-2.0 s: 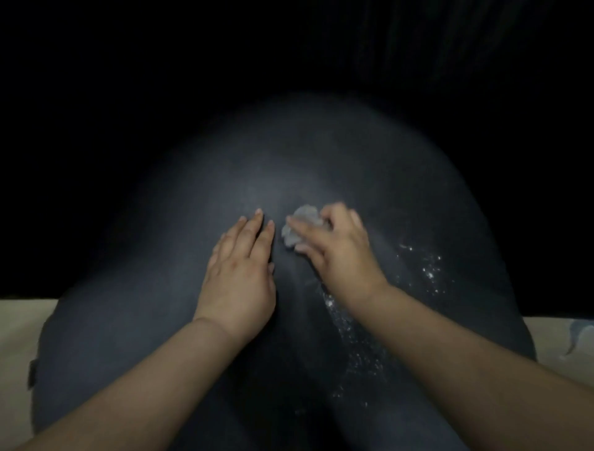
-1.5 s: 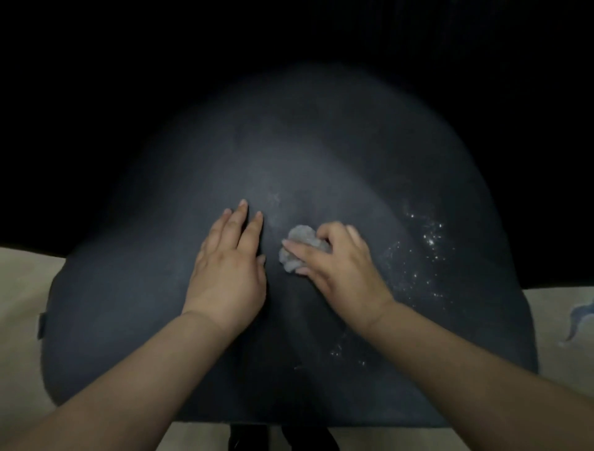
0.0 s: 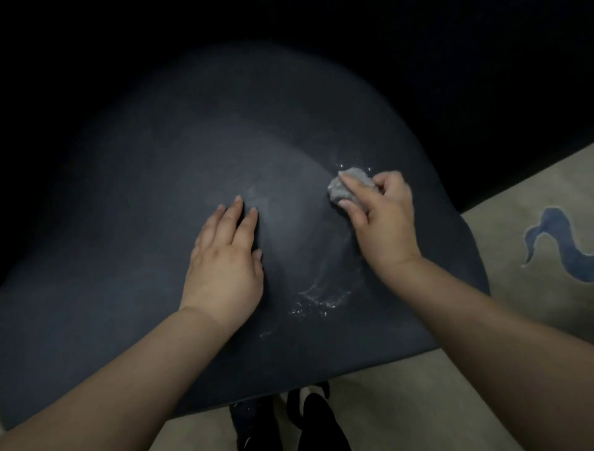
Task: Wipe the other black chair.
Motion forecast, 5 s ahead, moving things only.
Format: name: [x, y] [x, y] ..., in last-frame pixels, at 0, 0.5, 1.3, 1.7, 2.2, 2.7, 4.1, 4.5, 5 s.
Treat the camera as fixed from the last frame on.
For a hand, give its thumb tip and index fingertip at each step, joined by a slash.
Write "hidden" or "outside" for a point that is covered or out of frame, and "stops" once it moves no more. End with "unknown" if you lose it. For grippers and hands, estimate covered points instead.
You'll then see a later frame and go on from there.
small gray cloth: [350, 187] [351, 199] [377, 138] [377, 130] [339, 126] [352, 183] [316, 279] [271, 302] [245, 308]
left hand: [256, 246]/[249, 206] [274, 216]/[270, 177] [287, 202]/[281, 167] [289, 201]/[282, 168] [287, 203]/[280, 170] [286, 203]/[279, 169] [254, 278]/[261, 235] [228, 302]/[237, 259] [196, 305]/[204, 263]
right hand: [342, 202]/[342, 172] [344, 218]/[338, 191] [369, 145]/[372, 121] [373, 129]/[384, 116] [330, 140]/[329, 113] [347, 201]/[343, 171] [306, 295]/[309, 262] [256, 317]/[264, 284] [228, 324]/[236, 290]

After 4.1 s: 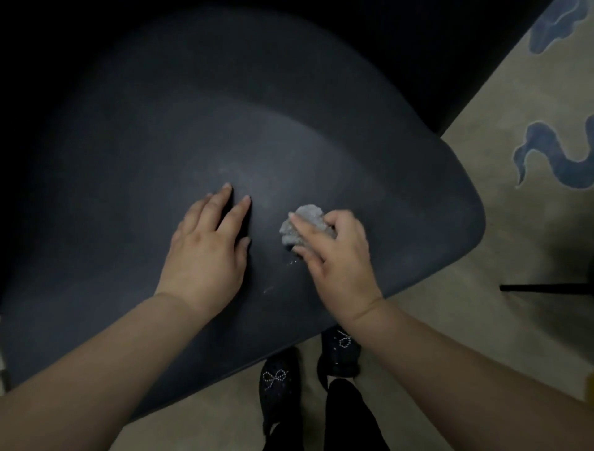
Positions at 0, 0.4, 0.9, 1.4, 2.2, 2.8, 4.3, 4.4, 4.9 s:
small gray cloth: [304, 227] [265, 258] [241, 269] [214, 283] [232, 269] [380, 190] [403, 103] [400, 100] [371, 65]
left hand: [244, 240]/[241, 198] [223, 269]/[222, 226] [193, 279]/[191, 238] [155, 290]/[148, 250] [162, 288]/[149, 250] [300, 214]/[293, 177] [281, 144]/[278, 115] [278, 138]/[277, 110] [241, 104]/[243, 77]
right hand: [299, 245]/[294, 212] [255, 277]/[254, 242] [228, 288]/[227, 253] [208, 301]/[202, 265] [237, 286]/[217, 259] [369, 207]/[373, 174] [396, 114]/[401, 100] [394, 106]/[407, 93] [360, 66]/[380, 54]

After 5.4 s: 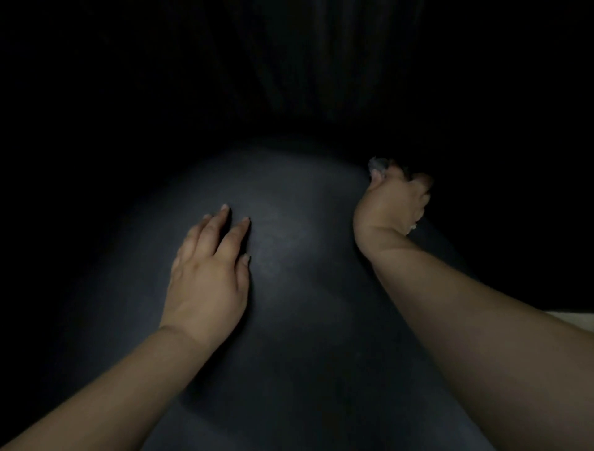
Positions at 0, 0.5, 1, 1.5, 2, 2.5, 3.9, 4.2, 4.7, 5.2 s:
small gray cloth: [382, 167] [269, 153] [280, 262] [311, 341] [280, 418] outside hidden hidden hidden hidden
left hand: [244, 258]/[241, 222] [194, 271]/[186, 235] [193, 308]/[184, 269] [230, 360]/[220, 316] [201, 409]/[201, 357] outside unknown
right hand: [381, 169]/[388, 171] [263, 152]/[274, 141] [269, 282]/[265, 256] [314, 359]/[297, 330] [279, 448]/[264, 415] outside unknown

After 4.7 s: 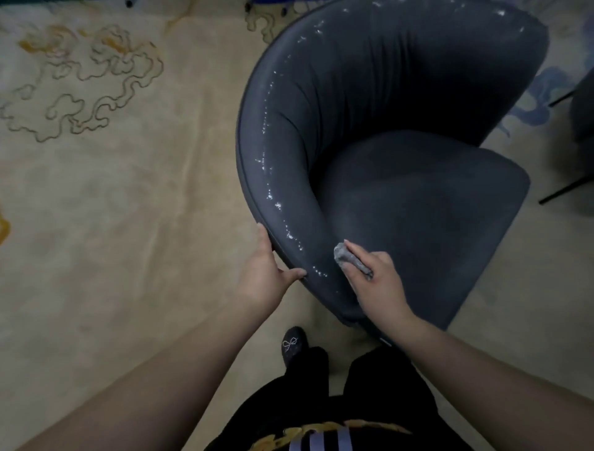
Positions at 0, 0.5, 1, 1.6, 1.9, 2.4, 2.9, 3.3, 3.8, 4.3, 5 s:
small gray cloth: [351, 259] [340, 248] [314, 249] [305, 242] [301, 234] [292, 215] [283, 203] [275, 182] [273, 184] [267, 151] [266, 120]
left hand: [305, 271]/[270, 223] [303, 269]/[260, 212] [297, 271]/[257, 213] [295, 262]/[253, 205] [294, 263]/[253, 205] [287, 255]/[248, 195] [279, 248]/[243, 190] [279, 242]/[241, 184] [258, 199]/[232, 148] [249, 171]/[233, 118] [247, 107]/[247, 78]
right hand: [342, 263]/[343, 239] [332, 251]/[337, 228] [309, 257]/[310, 228] [299, 250]/[299, 222] [295, 242]/[294, 214] [289, 225]/[284, 197] [281, 216]/[273, 191] [273, 196]/[264, 171] [269, 199]/[261, 173] [262, 162]/[258, 137] [260, 131]/[259, 105]

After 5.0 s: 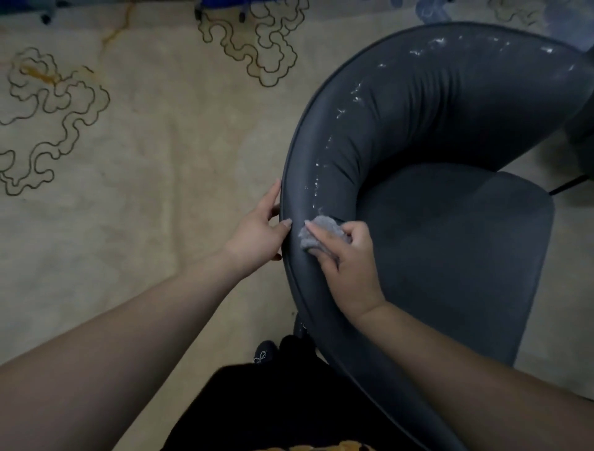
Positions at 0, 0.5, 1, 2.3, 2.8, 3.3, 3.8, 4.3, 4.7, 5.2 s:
small gray cloth: [322, 235] [317, 173] [330, 157] [360, 100] [390, 58] [423, 42] [441, 39] [465, 38] [472, 34] [507, 33]
left hand: [289, 216]/[280, 175] [287, 178]/[289, 144] [297, 139]/[307, 108] [334, 76]/[345, 62] [366, 53]/[389, 40] [385, 42]/[404, 37] [421, 28]/[426, 35] [428, 35]/[433, 24] [435, 32]/[436, 24] [436, 31]/[436, 24]
right hand: [314, 247]/[310, 218] [309, 185]/[309, 157] [318, 169]/[328, 135] [345, 105]/[358, 79] [380, 61]/[393, 42] [412, 43]/[425, 28] [431, 47]/[446, 23] [454, 40]/[468, 23] [458, 37]/[473, 19] [495, 35]/[514, 19]

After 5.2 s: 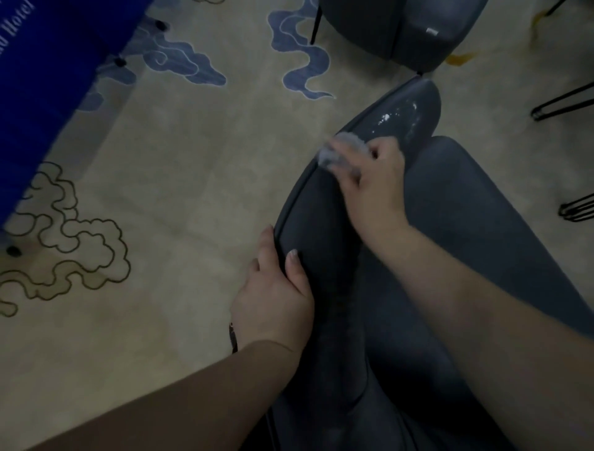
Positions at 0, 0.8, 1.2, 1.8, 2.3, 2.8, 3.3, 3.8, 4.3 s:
small gray cloth: [342, 153] [362, 140] [361, 139] [377, 127] [403, 116] [419, 95] [420, 89] [394, 119] [406, 128]
left hand: [293, 254]/[270, 221] [294, 254]/[270, 221] [293, 253]/[269, 220] [346, 144]/[329, 133] [360, 131]/[353, 105] [363, 131]/[354, 104] [359, 129]/[351, 106] [355, 129]/[351, 114] [355, 128]/[352, 115]
right hand: [332, 165]/[330, 135] [354, 148]/[355, 120] [353, 148]/[354, 120] [367, 135]/[371, 105] [390, 123]/[406, 92] [409, 100]/[421, 73] [411, 92]/[421, 65] [384, 130]/[387, 98] [397, 134]/[404, 104]

